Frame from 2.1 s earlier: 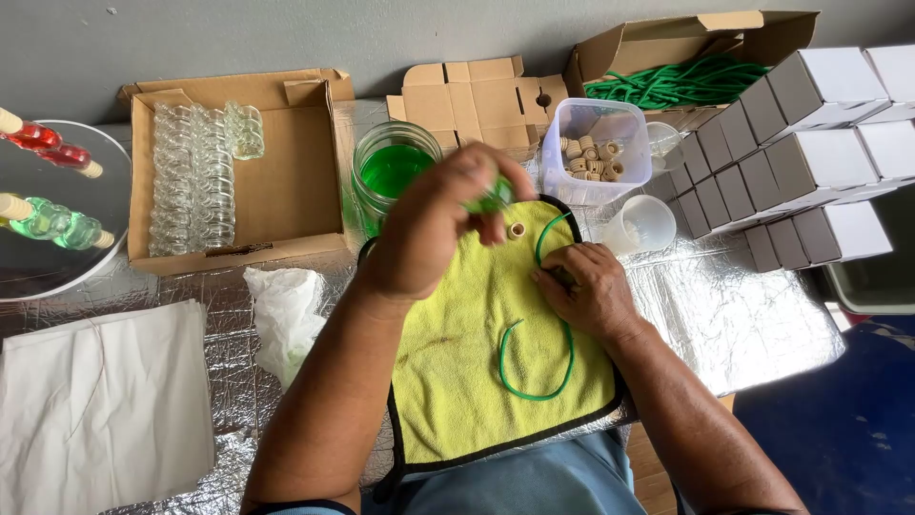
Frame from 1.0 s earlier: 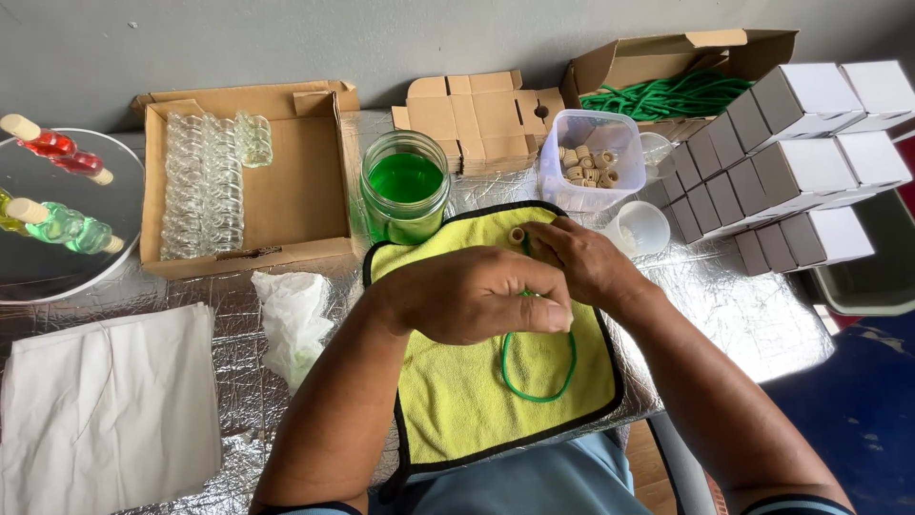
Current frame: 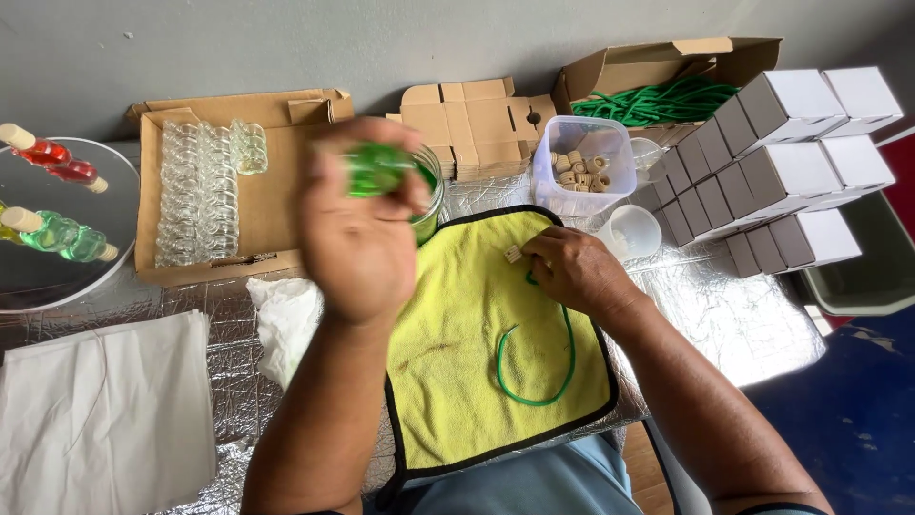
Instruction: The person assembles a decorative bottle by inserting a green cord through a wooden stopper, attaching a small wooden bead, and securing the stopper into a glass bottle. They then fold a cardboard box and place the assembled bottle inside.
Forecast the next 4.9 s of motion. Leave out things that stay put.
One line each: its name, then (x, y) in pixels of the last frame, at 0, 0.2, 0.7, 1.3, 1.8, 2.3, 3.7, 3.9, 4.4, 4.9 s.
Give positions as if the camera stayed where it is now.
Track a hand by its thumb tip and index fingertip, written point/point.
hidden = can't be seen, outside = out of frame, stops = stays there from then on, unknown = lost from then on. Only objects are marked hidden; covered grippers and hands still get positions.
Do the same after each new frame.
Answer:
small glass bottle of green liquid: (375, 169) (389, 171) (466, 194) (483, 183) (539, 241) (484, 203) (484, 213) (454, 186) (395, 174) (466, 216)
left hand: (322, 164)/(386, 141) (333, 162)/(393, 143) (457, 173)/(499, 180) (473, 170)/(501, 171) (540, 208)/(566, 223) (477, 173)/(515, 185) (521, 208)/(522, 225) (430, 142)/(480, 169) (337, 149)/(408, 151) (559, 261)/(559, 281)
right hand: (533, 261)/(527, 256) (528, 257)/(530, 251) (546, 234)/(540, 241) (558, 212)/(550, 216) (560, 222)/(552, 221) (572, 223)/(566, 221) (536, 237)/(533, 216) (532, 236)/(532, 230) (533, 240)/(530, 233) (537, 246)/(538, 237)

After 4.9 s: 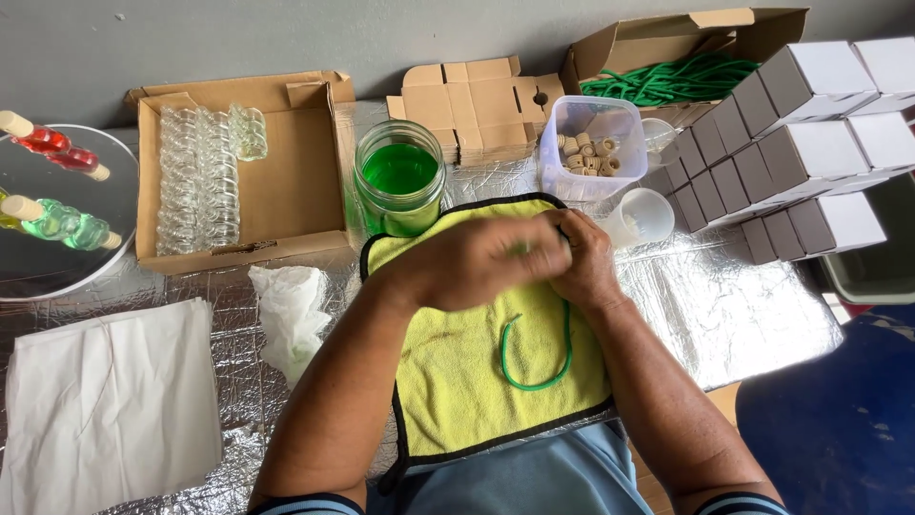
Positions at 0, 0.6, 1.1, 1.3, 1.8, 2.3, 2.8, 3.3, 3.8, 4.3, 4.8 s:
small glass bottle of green liquid: (466, 200) (516, 228) (501, 180) stops
green cord: (568, 326) (570, 329) (595, 328) (600, 332) (580, 370) (580, 370) (576, 324) (572, 324) (582, 324) (582, 317) (583, 343)
wooden stopper: (509, 247) (509, 247) (509, 247) (509, 247) (509, 247) (497, 268) (497, 236) (498, 242) (500, 249) (502, 257) hidden
left hand: (562, 247)/(562, 268) (542, 236)/(540, 227) (518, 182)/(512, 160) (518, 190)/(507, 155) (492, 256)/(524, 230) (507, 277)/(487, 267) (512, 232)/(516, 230) (531, 244)/(526, 249) (515, 241)/(508, 250) (514, 240)/(505, 246) (516, 254)/(503, 263)
right hand: (542, 231)/(543, 222) (537, 232)/(535, 218) (554, 228)/(552, 218) (554, 229)/(553, 221) (509, 311)/(511, 299) (530, 344)/(521, 339) (534, 237)/(530, 223) (543, 236)/(550, 223) (561, 239)/(561, 238) (563, 268)/(574, 225) (530, 261)/(531, 257)

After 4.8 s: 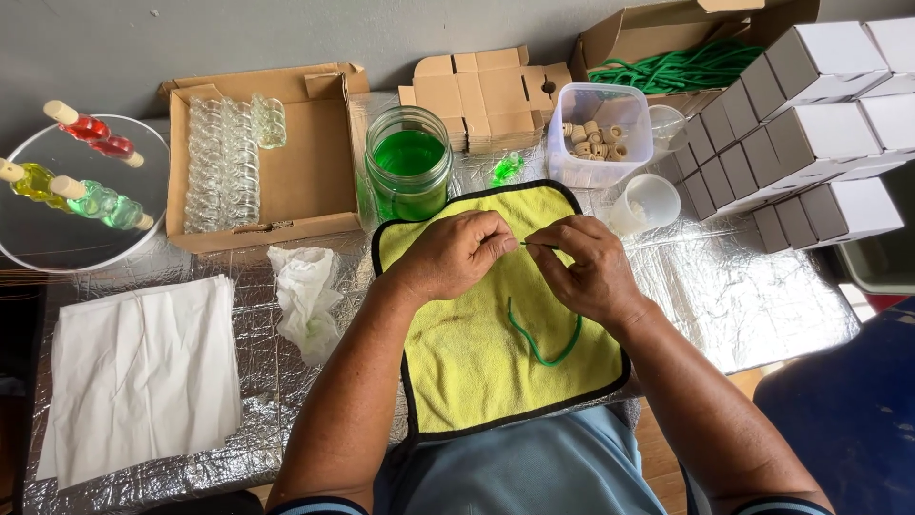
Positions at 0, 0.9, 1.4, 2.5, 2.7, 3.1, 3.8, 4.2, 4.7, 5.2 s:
left hand: (514, 237)/(502, 246) (507, 247)/(503, 227) (506, 212)/(503, 185) (514, 218)/(501, 200) (521, 225)/(509, 201) (521, 223)/(510, 200) (520, 225)/(510, 203) (521, 224)/(510, 200) (525, 229)/(510, 205) (528, 231)/(512, 209)
right hand: (529, 244)/(529, 241) (554, 228)/(553, 226) (541, 213)/(541, 212) (524, 214)/(531, 213) (523, 213)/(527, 211) (522, 217)/(525, 211) (521, 217)/(521, 208) (521, 220)/(524, 206) (521, 220)/(520, 212) (520, 223)/(515, 198)

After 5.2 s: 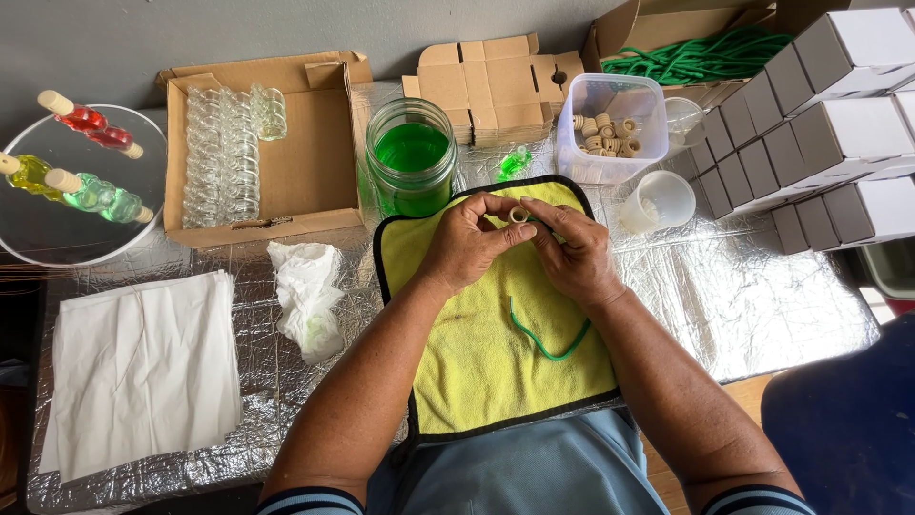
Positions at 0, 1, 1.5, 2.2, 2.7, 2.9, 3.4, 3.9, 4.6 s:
left hand: (534, 229)/(519, 206) (518, 214)/(523, 217) (511, 217)/(515, 222) (508, 222)/(513, 231) (515, 214)/(511, 231) (518, 219)/(512, 235) (512, 216)/(507, 233) (509, 213)/(503, 232) (504, 208)/(496, 219)

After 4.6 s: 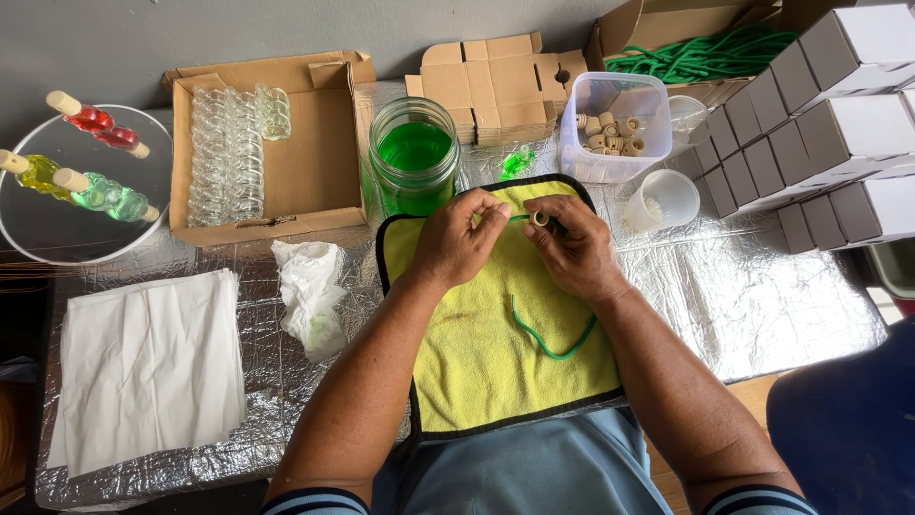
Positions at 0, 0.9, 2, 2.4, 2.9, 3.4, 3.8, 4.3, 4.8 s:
green cord: (593, 319) (591, 322) (582, 296) (564, 276) (528, 231) (555, 207) (558, 209) (523, 219) (526, 229)
wooden stopper: (539, 217) (531, 226) (545, 215) (550, 207) (553, 203) (544, 200) stops
left hand: (507, 207)/(499, 218) (513, 225)/(500, 244) (484, 248)/(467, 261) (481, 278)/(458, 287) (476, 308)/(456, 311) (486, 240)/(487, 231) (493, 255)/(518, 234) (524, 234)/(523, 228) (523, 250)/(515, 249)
right hand: (527, 222)/(526, 202) (517, 229)/(516, 212) (536, 226)/(533, 208) (541, 216)/(537, 195) (545, 210)/(541, 185) (513, 306)/(503, 292) (525, 322)/(516, 316) (543, 232)/(541, 217) (533, 229)/(528, 225)

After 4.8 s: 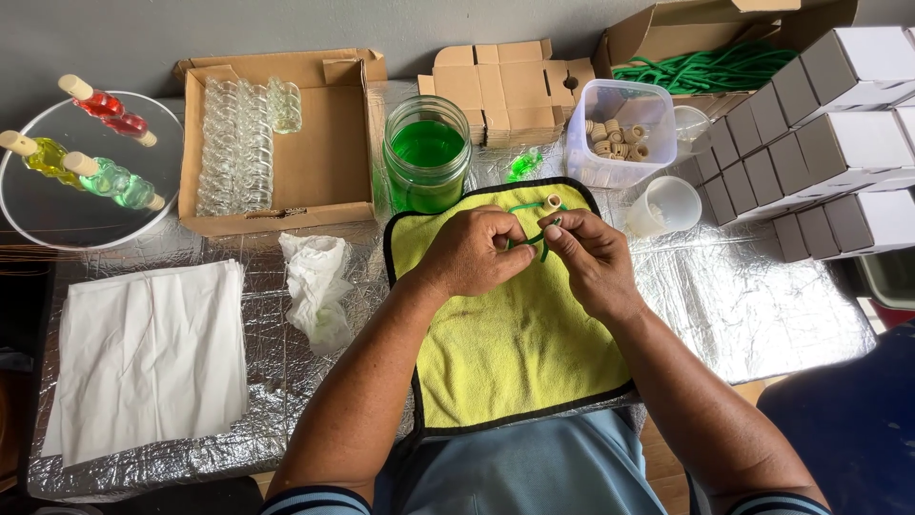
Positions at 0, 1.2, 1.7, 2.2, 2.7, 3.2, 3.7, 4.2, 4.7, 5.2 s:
green cord: (535, 229) (550, 223) (599, 150) (596, 180) (612, 165) (608, 154) (598, 153) (561, 191) (527, 237) (517, 238)
wooden stopper: (552, 202) hidden hidden hidden (522, 209) (527, 209) hidden hidden hidden hidden
left hand: (532, 249)/(523, 248) (554, 243)/(561, 236) (534, 235)/(542, 202) (533, 229)/(532, 251) (526, 213)/(540, 204) (521, 204)/(537, 194) (543, 242)/(558, 230) (551, 246)/(540, 187) (528, 209)/(555, 227) (517, 206)/(533, 222)
right hand: (542, 229)/(537, 225) (566, 199)/(550, 202) (679, 58)/(669, 62) (682, 61)/(674, 71) (714, 48)/(702, 62) (718, 33)/(706, 47) outside/(662, 14) (559, 144)/(546, 156) (536, 204)/(524, 210) (639, 107)/(618, 108)

